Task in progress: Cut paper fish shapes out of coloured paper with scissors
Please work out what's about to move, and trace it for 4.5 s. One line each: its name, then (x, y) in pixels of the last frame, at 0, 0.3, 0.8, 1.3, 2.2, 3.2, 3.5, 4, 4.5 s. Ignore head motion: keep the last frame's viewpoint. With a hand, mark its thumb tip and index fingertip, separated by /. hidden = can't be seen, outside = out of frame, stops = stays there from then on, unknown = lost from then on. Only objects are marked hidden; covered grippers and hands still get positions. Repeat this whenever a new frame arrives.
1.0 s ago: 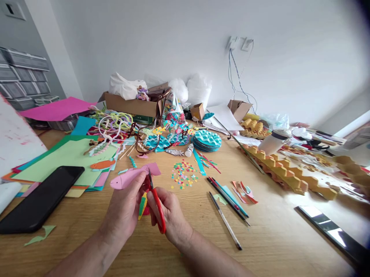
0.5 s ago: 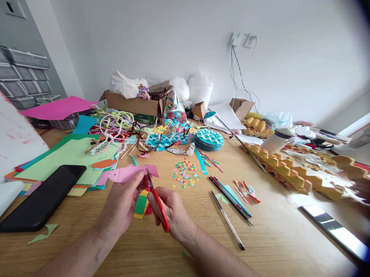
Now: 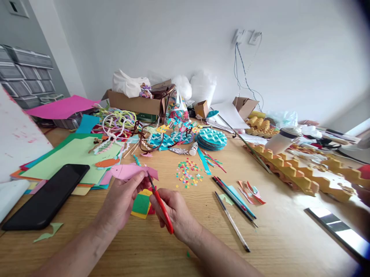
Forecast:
pink paper fish: (134, 172) (134, 170) (133, 170) (132, 171) (132, 171) (127, 183) (125, 189) (134, 183) (147, 189)
right hand: (146, 196)/(158, 212) (145, 197)/(157, 213) (144, 197)/(155, 213) (144, 198)/(155, 213) (144, 199)/(156, 214) (146, 204)/(161, 213) (145, 208)/(160, 214) (150, 196)/(156, 212) (154, 191)/(156, 214)

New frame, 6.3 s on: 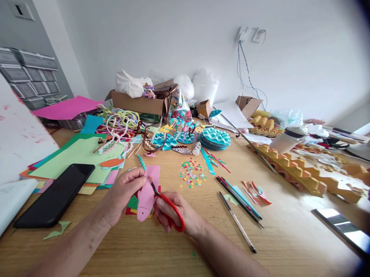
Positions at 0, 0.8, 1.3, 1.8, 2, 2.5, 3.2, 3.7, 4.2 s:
red-handled scissors: (167, 205) (167, 206) (167, 207) (189, 186) (183, 180) (188, 178) (159, 213) (162, 207) (162, 206)
pink paper fish: (147, 193) (146, 195) (145, 196) (140, 191) (145, 204) (159, 178) (133, 173) stops
left hand: (153, 177)/(147, 187) (152, 179)/(149, 187) (151, 178)/(147, 185) (149, 177)/(146, 180) (159, 194)/(157, 195) (151, 178)/(158, 175) (146, 173)/(143, 176) (145, 174)/(147, 176) (146, 177)/(147, 179)
right hand: (156, 198)/(157, 217) (156, 199)/(156, 218) (157, 199)/(158, 218) (180, 179)/(184, 200) (166, 187)/(173, 183) (173, 178)/(178, 178) (149, 209)/(164, 217) (151, 204)/(163, 217) (150, 201)/(163, 215)

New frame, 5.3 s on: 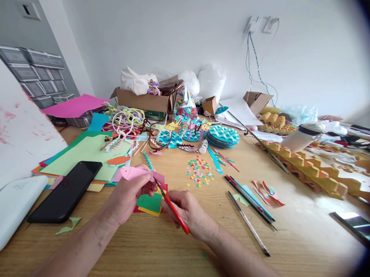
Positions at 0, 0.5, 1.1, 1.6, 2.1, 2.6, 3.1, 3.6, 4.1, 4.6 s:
red-handled scissors: (171, 205) (170, 205) (171, 205) (186, 185) (191, 178) (191, 192) (174, 200) (175, 203) (175, 205) (177, 206)
pink paper fish: (142, 172) (142, 173) (139, 171) (154, 181) (161, 190) (152, 190) (151, 184) (153, 188) (155, 190) (154, 192)
left hand: (154, 176)/(154, 179) (155, 176)/(155, 180) (152, 171)/(152, 175) (163, 180)/(162, 185) (155, 170)/(164, 176) (165, 178)/(162, 180) (156, 170)/(154, 175) (160, 174)/(157, 178) (161, 175)/(156, 182) (160, 176)/(155, 184)
right hand: (157, 201)/(172, 213) (157, 202)/(172, 214) (158, 202)/(172, 214) (168, 188)/(175, 184) (178, 183)/(181, 179) (176, 186)/(182, 195) (163, 196)/(172, 211) (161, 196)/(170, 213) (163, 195)/(164, 215) (165, 196)/(165, 216)

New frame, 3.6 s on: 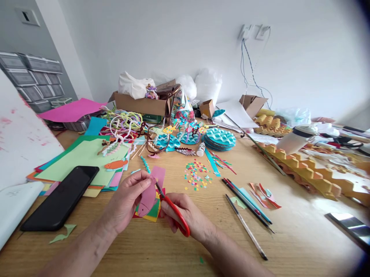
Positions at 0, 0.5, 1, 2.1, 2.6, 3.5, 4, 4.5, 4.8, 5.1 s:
red-handled scissors: (172, 208) (172, 209) (173, 210) (172, 210) (172, 212) (173, 213) stops
pink paper fish: (150, 193) (151, 195) (150, 197) (146, 197) (141, 198) (136, 205) stops
left hand: (156, 178)/(153, 183) (157, 179)/(152, 187) (156, 180)/(151, 188) (155, 180)/(147, 189) (152, 184)/(145, 189) (149, 193)/(145, 198) stops
right hand: (157, 201)/(166, 218) (159, 200)/(161, 220) (161, 201)/(161, 222) (161, 201)/(161, 223) (160, 206)/(164, 226) (160, 216)/(174, 225) (162, 218)/(175, 225) (160, 220)/(177, 224) (161, 219)/(176, 225) (160, 219)/(174, 227)

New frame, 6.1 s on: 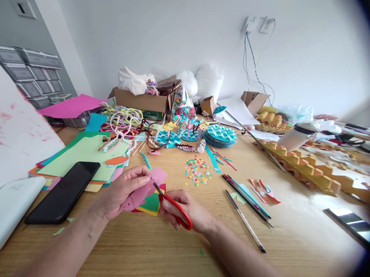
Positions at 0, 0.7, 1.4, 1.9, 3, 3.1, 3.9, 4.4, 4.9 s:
pink paper fish: (143, 192) (149, 193) (151, 194) (153, 194) (153, 194) (152, 194) (151, 194) (148, 194) (143, 197)
left hand: (153, 177)/(148, 181) (158, 176)/(151, 184) (158, 178)/(153, 186) (157, 178)/(154, 185) (159, 178)/(154, 186) (159, 178)/(154, 186) (157, 177)/(151, 188) (156, 178)/(149, 189) (152, 181)/(146, 188)

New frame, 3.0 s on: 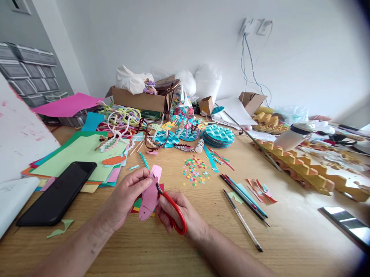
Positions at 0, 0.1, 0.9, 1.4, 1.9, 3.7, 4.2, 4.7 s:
pink paper fish: (150, 194) (150, 195) (148, 194) (146, 195) (140, 197) hidden hidden (123, 214)
left hand: (157, 178)/(151, 186) (156, 178)/(152, 186) (154, 177)/(148, 188) (153, 178)/(146, 189) (150, 181)/(143, 188) unknown
right hand: (159, 195)/(157, 215) (159, 195)/(157, 215) (159, 196)/(158, 216) (158, 196)/(158, 218) (158, 201)/(160, 219) (157, 213)/(169, 223) (158, 215)/(170, 225) (160, 218)/(172, 228)

